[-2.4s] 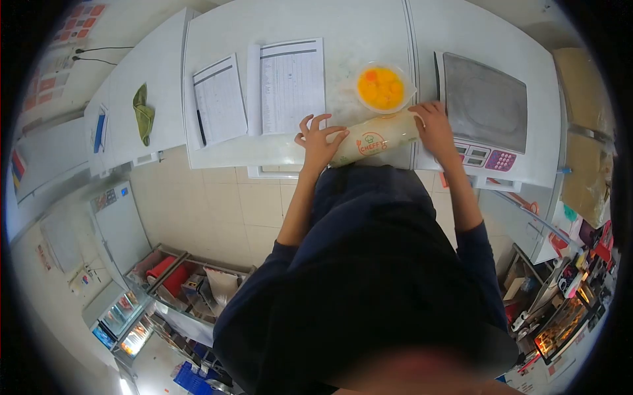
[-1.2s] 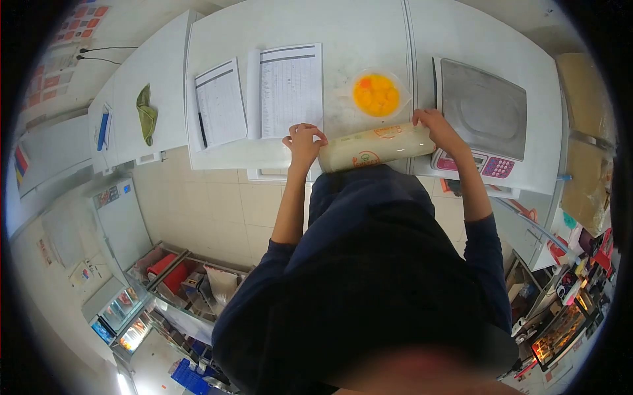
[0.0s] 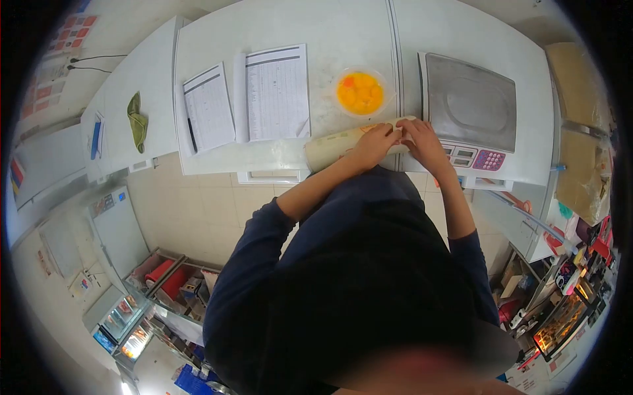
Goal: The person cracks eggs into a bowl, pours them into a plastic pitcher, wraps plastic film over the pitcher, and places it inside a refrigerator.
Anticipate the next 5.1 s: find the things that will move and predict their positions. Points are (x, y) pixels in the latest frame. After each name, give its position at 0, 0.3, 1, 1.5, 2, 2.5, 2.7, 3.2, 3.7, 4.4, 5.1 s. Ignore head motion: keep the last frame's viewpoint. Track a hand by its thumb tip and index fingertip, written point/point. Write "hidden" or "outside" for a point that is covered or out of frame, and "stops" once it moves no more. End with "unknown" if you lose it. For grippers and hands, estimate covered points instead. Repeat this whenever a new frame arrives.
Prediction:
roll of plastic cling film: (356, 143) (366, 140) (364, 142) (365, 143) (364, 141) (367, 132) stops
left hand: (394, 146)/(396, 136) (367, 142)/(368, 132) (337, 149)/(343, 144) (323, 155)/(324, 152) (316, 147)/(313, 145) (305, 139)/(303, 139) (291, 138)/(286, 140) (305, 56)/(311, 50) (323, 92)/(332, 85) (329, 85)/(331, 83) (309, 136)/(303, 126)
right hand: (406, 139)/(402, 130) (411, 145)/(410, 138) (417, 154)/(415, 146) (419, 154)/(416, 147) (422, 150)/(419, 143) (437, 139)/(434, 132) (458, 135)/(452, 124) (411, 56)/(412, 48) (380, 99)/(377, 89) (385, 100)/(383, 91) (303, 131)/(296, 123)

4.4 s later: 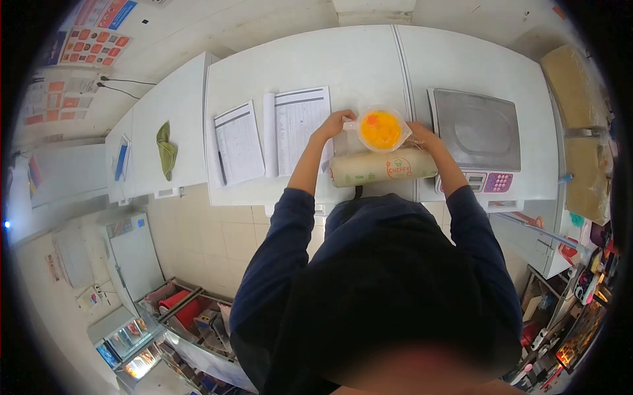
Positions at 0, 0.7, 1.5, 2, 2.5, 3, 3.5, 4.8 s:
roll of plastic cling film: (384, 167) (386, 166) (386, 165) (388, 164) (390, 165) (389, 165) (390, 164) (409, 167)
clear plastic pitcher of eggs: (381, 129) (382, 129) (382, 129) (382, 129) (382, 129) (382, 129) (382, 129) (376, 111)
left hand: (351, 124)/(353, 122) (335, 171)/(329, 162) (336, 170)/(336, 165) (337, 172)/(338, 167) (336, 175)/(338, 171) (336, 173)/(334, 182) (311, 161)/(310, 168) (353, 117)/(356, 100)
right hand: (401, 136)/(398, 128) (330, 166)/(323, 159) (328, 163)/(325, 160) (324, 149)/(321, 142) (326, 132)/(325, 133) (324, 129)/(323, 131) (304, 141)/(303, 135) (396, 222)/(381, 210)

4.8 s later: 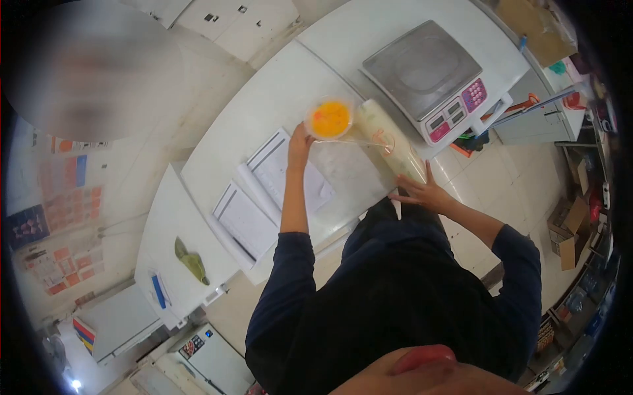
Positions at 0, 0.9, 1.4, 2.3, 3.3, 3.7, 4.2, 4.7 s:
roll of plastic cling film: (392, 143) (434, 175) (403, 117) (395, 103) stops
clear plastic pitcher of eggs: (330, 118) (309, 115) (298, 125) (305, 138) (306, 135) (310, 132) (307, 132) (313, 155)
left hand: (315, 137)/(307, 122) (297, 132)/(289, 122) (306, 147)/(289, 145) (314, 158)/(302, 159) (320, 151)/(306, 155) (340, 150)/(320, 150) (285, 151)/(290, 147) (265, 174)/(276, 144)
right hand: (414, 198)/(393, 197) (471, 223)/(448, 213) (433, 110)/(398, 72) (288, 104)/(281, 97) (317, 106)/(299, 103) (330, 121)/(323, 109) (333, 144)/(335, 123) (341, 155)/(337, 145)

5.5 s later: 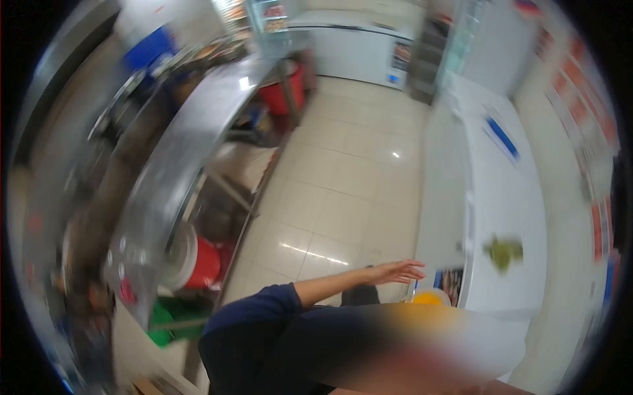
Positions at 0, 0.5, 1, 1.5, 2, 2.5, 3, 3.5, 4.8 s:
clear plastic pitcher of eggs: (428, 300) (436, 143) (425, 78) (429, 41) (424, 29) (413, 18) (411, 21) (422, 31) (468, 65)
glass refrigerator door: (461, 44) (461, 44) (461, 44) (461, 44) (472, 52) (466, 50) (457, 40) (444, 53) (444, 53)
left hand: (405, 263)/(421, 266) (247, 224)/(249, 227) (335, 94)/(333, 97) (419, 38)/(419, 37) (456, 18)/(458, 17) (448, 16)/(450, 16) (419, 10)/(421, 8) (412, 10)/(415, 10) (450, 50)/(452, 51)
right hand: (434, 312)/(439, 304) (400, 124)/(398, 123) (429, 84)/(429, 84) (438, 48)/(436, 50) (426, 41)/(427, 43) (412, 31)/(413, 33) (412, 32)/(413, 34) (420, 45)/(421, 47) (455, 84)/(456, 86)

